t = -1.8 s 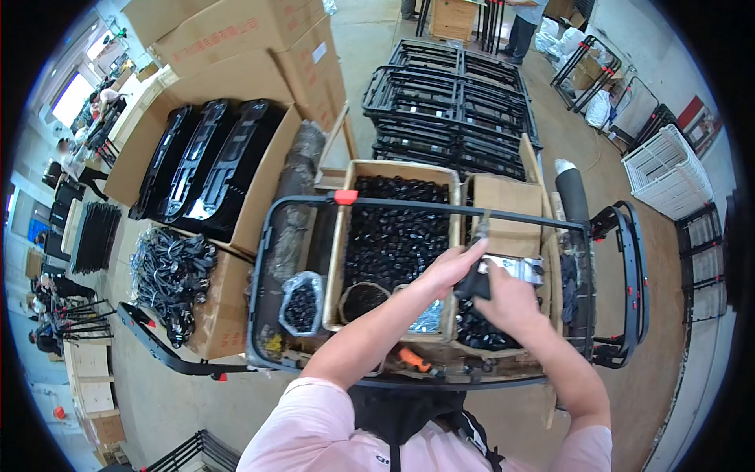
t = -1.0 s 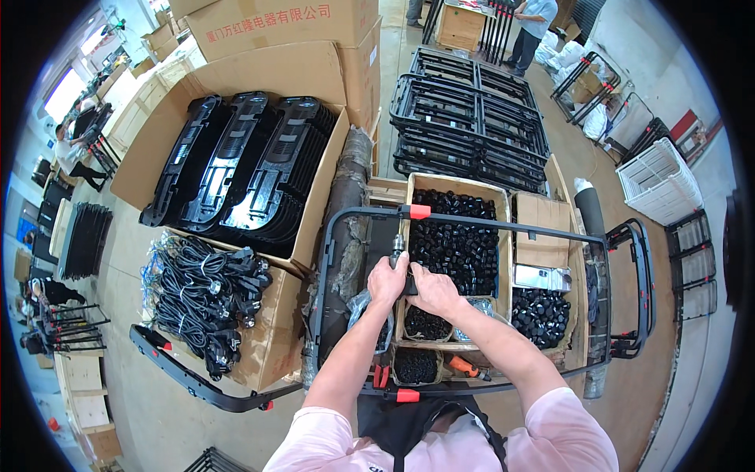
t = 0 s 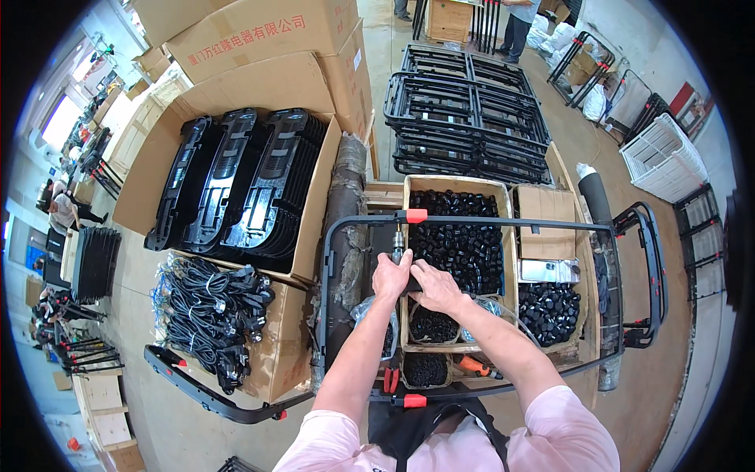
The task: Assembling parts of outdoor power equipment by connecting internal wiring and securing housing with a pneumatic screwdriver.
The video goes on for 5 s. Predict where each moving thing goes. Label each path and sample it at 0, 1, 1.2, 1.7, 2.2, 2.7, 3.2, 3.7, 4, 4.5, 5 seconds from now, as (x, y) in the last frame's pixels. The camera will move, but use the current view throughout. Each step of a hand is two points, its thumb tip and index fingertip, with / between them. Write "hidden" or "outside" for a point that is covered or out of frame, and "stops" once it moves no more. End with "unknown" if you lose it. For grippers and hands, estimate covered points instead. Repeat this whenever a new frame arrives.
black pneumatic drill: (403, 264) (414, 278) (419, 275) (418, 269) (419, 264) (420, 267) (422, 273) (439, 339) (420, 418) (399, 431) (402, 426)
left hand: (409, 251)/(389, 261) (422, 270)/(399, 277) (427, 266)/(404, 273) (426, 260)/(402, 264) (427, 254)/(403, 258) (427, 256)/(403, 260) (429, 263)/(406, 265) (449, 336)/(432, 337) (429, 423)/(416, 415) (400, 425)/(396, 428) (404, 420)/(398, 422)
right hand: (413, 296)/(414, 273) (425, 309)/(430, 284) (430, 305)/(435, 279) (430, 299)/(435, 271) (430, 294)/(436, 264) (431, 296)/(430, 273) (433, 303)/(432, 279) (450, 376)/(453, 344) (434, 443)/(433, 422) (413, 454)/(410, 432) (411, 449)/(413, 428)

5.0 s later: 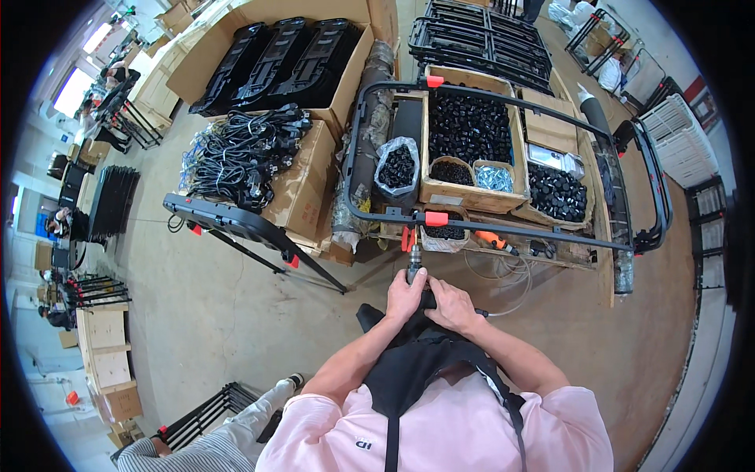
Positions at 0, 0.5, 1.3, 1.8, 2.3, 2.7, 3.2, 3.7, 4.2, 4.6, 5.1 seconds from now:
black pneumatic drill: (419, 281) (414, 275) (412, 273) (414, 279) (426, 278) (427, 273) (428, 273) (430, 281) (482, 292) (554, 267) (565, 258)
left hand: (422, 270)/(414, 280) (419, 264)/(408, 273) (418, 264)/(408, 273) (419, 274)/(412, 282) (432, 271)/(422, 279) (434, 267)/(422, 274) (435, 265)/(424, 271) (436, 279)/(425, 283) (473, 287)/(465, 283) (542, 208)/(541, 205) (535, 220)/(534, 210)
right hand: (427, 311)/(431, 280) (424, 307)/(429, 274) (422, 307)/(425, 285) (425, 315)/(427, 292) (436, 313)/(441, 282) (437, 309)/(444, 273) (439, 306)/(440, 283) (443, 315)/(442, 291) (482, 318)/(489, 294) (549, 280)/(559, 273) (562, 275)/(565, 269)

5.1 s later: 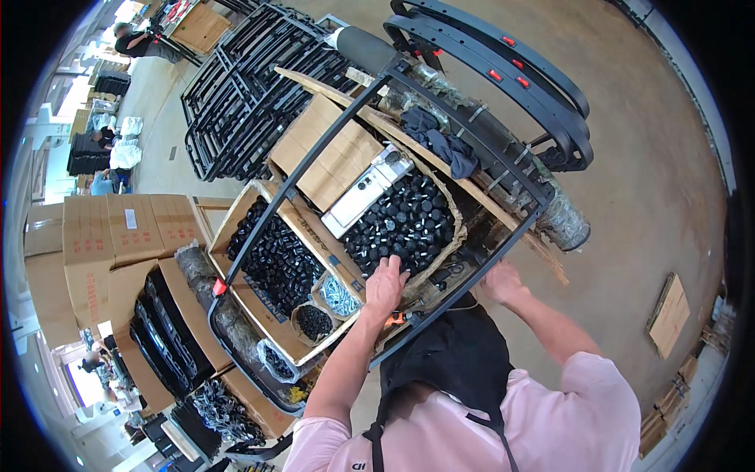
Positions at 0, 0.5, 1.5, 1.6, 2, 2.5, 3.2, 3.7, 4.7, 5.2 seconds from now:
black round plastic knob: hidden hidden (509, 246) (510, 244) (539, 233) (547, 220) (546, 220) (551, 209) (549, 220) (552, 216)
left hand: (407, 275)/(397, 266) (402, 276)/(395, 263) (375, 82)/(376, 69) (379, 85)/(376, 73) (374, 79)/(368, 68) (385, 76)/(385, 65) stops
right hand: (487, 281)/(488, 264) (418, 214)/(413, 208) (503, 255)/(499, 239) (506, 253)/(502, 237) (535, 242)/(541, 221) (546, 228)/(547, 211) (544, 226)/(548, 212) (541, 211)/(554, 211) (551, 228)/(553, 215) (546, 215)/(563, 220)

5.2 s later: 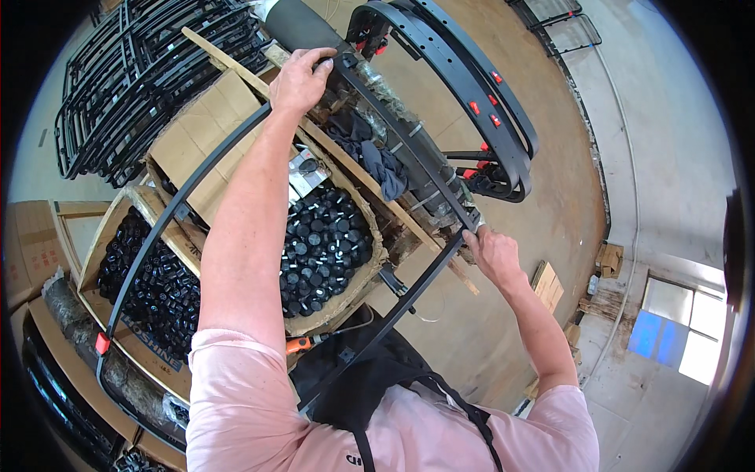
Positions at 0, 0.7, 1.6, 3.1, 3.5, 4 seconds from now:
black round plastic knob: (322, 65) (328, 65) (330, 63) (338, 65) hidden hidden
left hand: (327, 63)/(329, 54) (324, 63)/(331, 54) (349, 67)/(303, 37) (296, 99)/(281, 93) (252, 363)/(248, 357) outside
right hand: (468, 237)/(481, 240) (469, 256)/(487, 241) (463, 241)/(477, 239) (411, 298)/(412, 294) (357, 274)/(356, 271) (399, 330)/(389, 323)

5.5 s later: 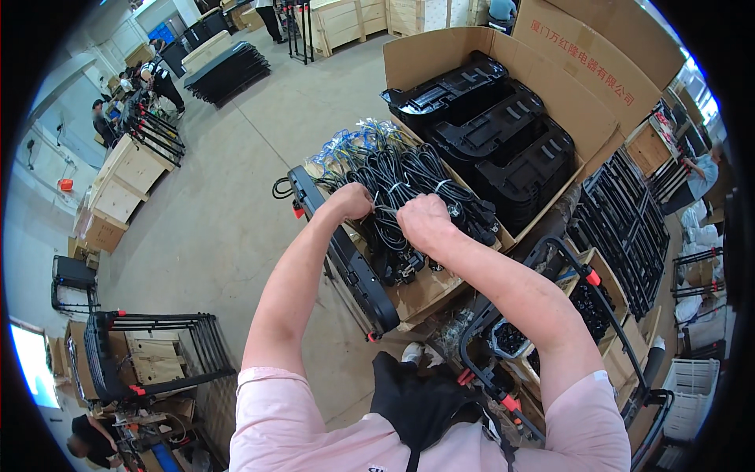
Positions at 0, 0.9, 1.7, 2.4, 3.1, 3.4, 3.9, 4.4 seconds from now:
metal scissors: (390, 211) (397, 200) (523, 388) hidden hidden hidden hidden hidden
black power cord with coloured wire ends: hidden hidden hidden hidden (369, 212) (345, 202) (426, 187) (570, 366)
left hand: (371, 210)/(370, 208) (370, 210)/(367, 208) (359, 170)/(352, 167) (469, 349)/(461, 336) (374, 205)/(362, 219) (343, 192)/(342, 201) (431, 174)/(441, 185) (556, 374)/(544, 390)
right hand: (409, 225)/(413, 226) (408, 215)/(411, 214) (519, 410)/(525, 391) (523, 432)/(524, 428) (510, 451)/(510, 450) (500, 448)/(500, 447) (528, 451)/(528, 446) (607, 334)/(592, 338)

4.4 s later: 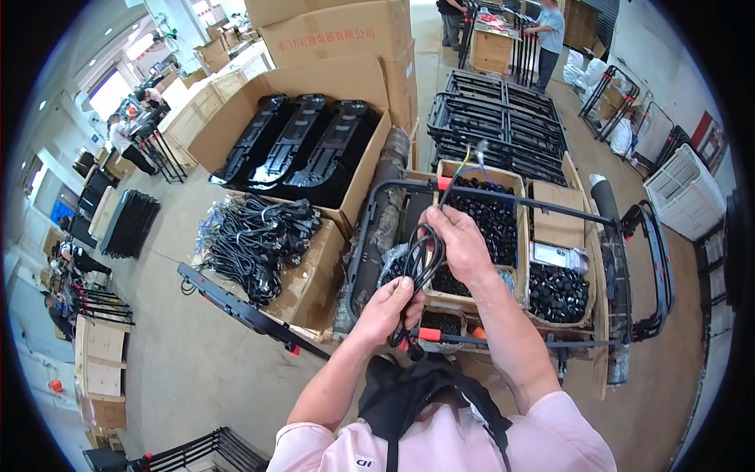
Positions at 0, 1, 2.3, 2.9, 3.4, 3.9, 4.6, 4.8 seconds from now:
black power cord with coloured wire ends: (420, 262) (480, 320) (459, 409) (413, 386) (382, 377) (388, 370) stops
left hand: (409, 278)/(419, 299) (389, 284)/(378, 249) (424, 371)/(441, 368) (373, 358)/(389, 350) (367, 345)/(376, 349) (379, 339)/(387, 343) stops
right hand: (432, 210)/(422, 224) (481, 323)/(460, 345) (468, 405)/(462, 428) (424, 385)/(419, 407) (388, 380)/(389, 383) (393, 373)/(393, 375) stops

